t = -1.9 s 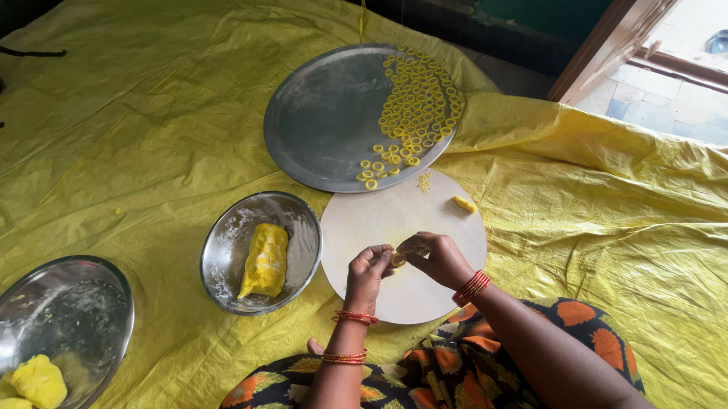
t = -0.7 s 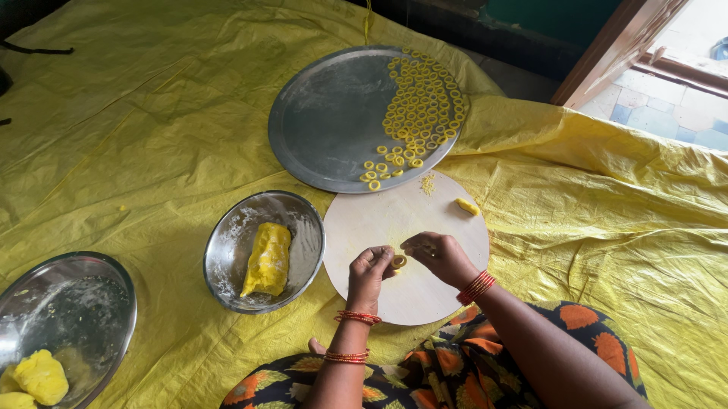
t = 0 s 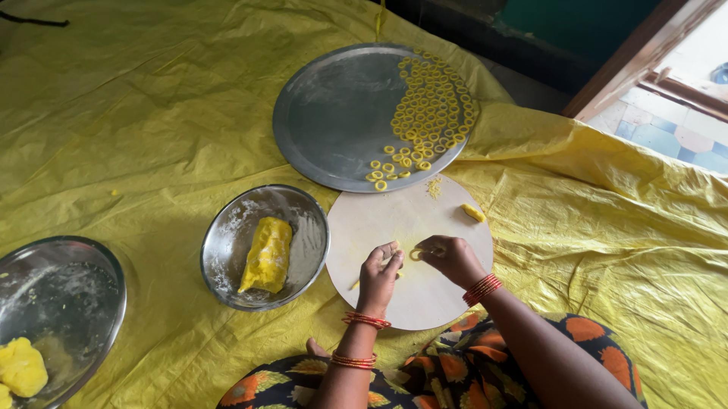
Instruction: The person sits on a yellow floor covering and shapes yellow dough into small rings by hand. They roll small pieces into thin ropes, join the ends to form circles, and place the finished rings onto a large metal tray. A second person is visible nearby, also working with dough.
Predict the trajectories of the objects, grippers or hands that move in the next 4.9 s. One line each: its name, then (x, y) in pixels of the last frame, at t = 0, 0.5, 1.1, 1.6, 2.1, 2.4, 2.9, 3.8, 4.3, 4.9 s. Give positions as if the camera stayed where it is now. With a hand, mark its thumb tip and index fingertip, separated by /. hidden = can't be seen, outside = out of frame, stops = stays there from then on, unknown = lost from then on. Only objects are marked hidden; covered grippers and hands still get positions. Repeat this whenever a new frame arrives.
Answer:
small yellow dough ring: (415, 254) (407, 227) (392, 174) hidden hidden hidden hidden hidden hidden hidden
thin yellow dough rope: (399, 274) (358, 282) (352, 282) (353, 290) (378, 289) (364, 286) (384, 283) (387, 286) hidden hidden
left hand: (401, 251)/(399, 243) (424, 291)/(407, 282) (421, 289)/(404, 280) (414, 289)/(397, 290) (382, 295)/(364, 290) (358, 311)/(338, 297) (374, 302)/(374, 286) (381, 298)/(380, 303) stops
right hand: (422, 256)/(420, 247) (411, 230)/(409, 225) (391, 182)/(389, 170) (427, 261)/(430, 251) (424, 276)/(426, 265) (404, 276)/(405, 268) (387, 289)/(389, 277) (390, 290)/(389, 282) (401, 274)/(406, 271) (400, 272)/(403, 271)

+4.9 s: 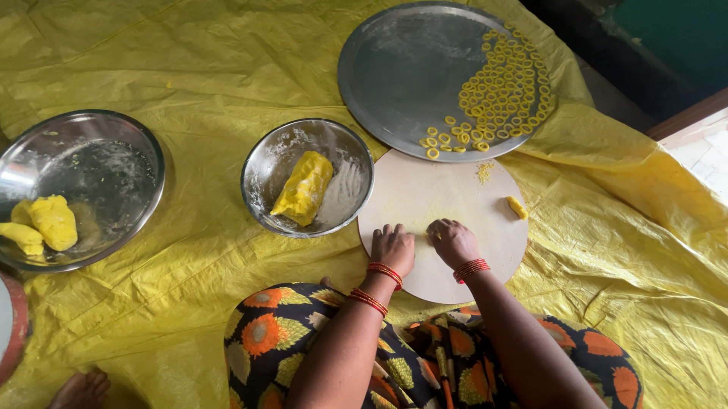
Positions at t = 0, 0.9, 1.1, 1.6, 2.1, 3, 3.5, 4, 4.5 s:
left hand: (405, 249)/(405, 250) (423, 232)/(410, 219) stops
right hand: (429, 233)/(432, 232) (420, 255)/(440, 220) (414, 266)/(429, 229) (417, 264)/(431, 228) (413, 267)/(423, 235) (419, 270)/(433, 233) (408, 280)/(420, 241) (414, 272)/(426, 235) (420, 253)/(440, 219)

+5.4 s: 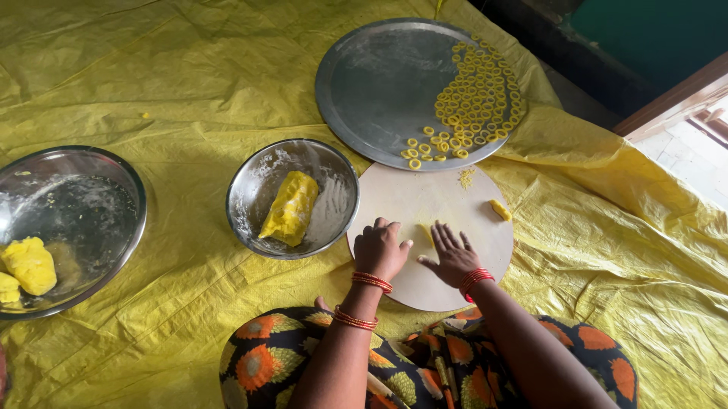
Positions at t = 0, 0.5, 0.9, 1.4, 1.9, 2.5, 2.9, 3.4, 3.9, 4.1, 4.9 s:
small rolled yellow dough piece: (429, 233) hidden hidden hidden hidden hidden (411, 236) (409, 236) (412, 239) (417, 245) (433, 245)
left hand: (410, 243)/(397, 229) (409, 243)/(396, 228) (409, 243)/(397, 228) (409, 244)/(396, 229) (408, 245)/(395, 230) (408, 246)/(395, 231) (407, 244)/(394, 231) (407, 244)/(395, 230) (407, 245)/(393, 230) (406, 246)/(394, 232) (420, 254)/(419, 256)
right hand: (418, 260)/(433, 225) (398, 273)/(408, 236) (399, 273)/(408, 237) (397, 276)/(407, 240) (394, 277)/(406, 241) (400, 277)/(411, 240) (395, 280)/(407, 242) (396, 280)/(408, 241) (395, 279)/(404, 245) (433, 239)/(434, 227) (434, 253)/(440, 248)

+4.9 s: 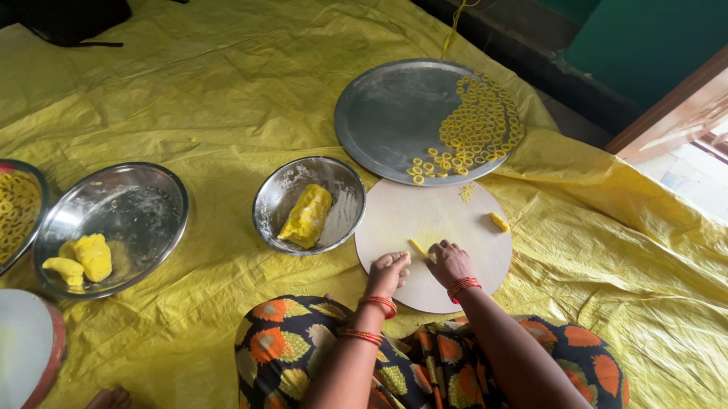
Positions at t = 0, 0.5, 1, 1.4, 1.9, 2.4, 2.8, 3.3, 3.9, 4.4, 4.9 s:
small rolled yellow dough piece: (420, 249) (417, 257) (403, 266) (391, 246) (394, 245) (406, 245) (409, 254) (408, 259) stops
left hand: (408, 257)/(409, 260) (407, 269)/(406, 267) (399, 260)/(398, 253) (391, 245)/(389, 236) (389, 244)/(387, 235) (396, 247)/(400, 243) (401, 250)/(407, 247) (406, 254)/(412, 255) stops
right hand: (426, 261)/(432, 257) (422, 256)/(427, 259) (411, 272)/(413, 266) (420, 248)/(422, 235) (414, 254)/(412, 248) (426, 245)/(423, 240) (422, 246)/(420, 240) (418, 254)/(415, 245) (415, 258)/(412, 242) (416, 259)/(414, 246) (417, 257)/(416, 248)

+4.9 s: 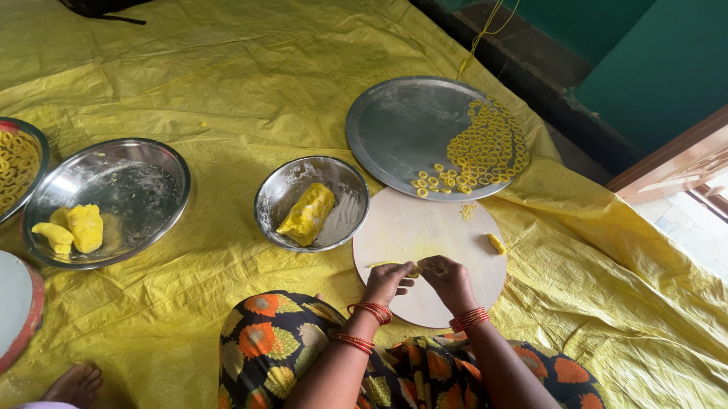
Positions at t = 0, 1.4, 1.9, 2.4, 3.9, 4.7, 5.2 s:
small rolled yellow dough piece: (414, 273) (416, 272) (418, 271) (418, 265) (421, 184) hidden hidden
left hand: (411, 264)/(413, 271) (414, 264)/(413, 276) (416, 268)/(417, 276) (407, 257)/(414, 265) (335, 216)/(325, 204) (324, 212)/(310, 201) (364, 223)/(366, 217)
right hand: (423, 271)/(423, 262) (423, 274)/(422, 263) (423, 273)/(423, 264) (427, 271)/(427, 260) (417, 187)/(421, 180) (401, 251)/(401, 243) (397, 266)/(397, 261)

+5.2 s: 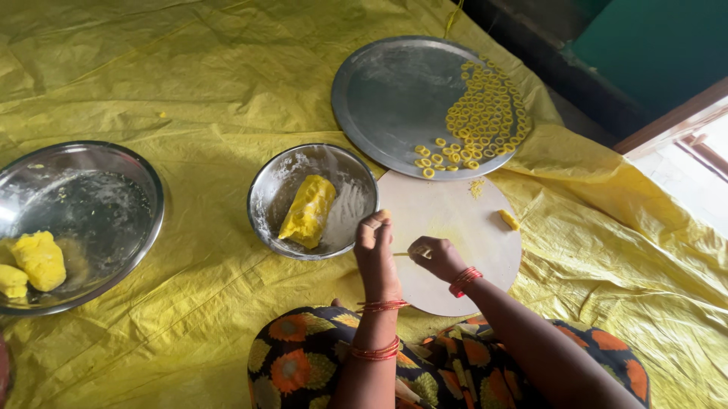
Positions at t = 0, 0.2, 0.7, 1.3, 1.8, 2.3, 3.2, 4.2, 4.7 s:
thin yellow dough rope: (405, 253) (435, 260) (440, 253) (443, 253) (405, 251) (412, 253) hidden hidden hidden
left hand: (387, 221)/(386, 214) (423, 232)/(416, 225) (438, 254)/(431, 241) (435, 256)/(431, 243) (401, 251)/(403, 246) (408, 253)/(409, 246) (393, 226)/(404, 203) (401, 228)/(433, 215) (387, 232)/(432, 207)
right hand: (413, 256)/(413, 250) (436, 255)/(432, 254) (445, 259)/(440, 250) (448, 256)/(447, 248) (466, 240)/(451, 240) (458, 246)/(449, 244) (437, 302)/(435, 256) (450, 290)/(445, 233) (436, 294)/(442, 228)

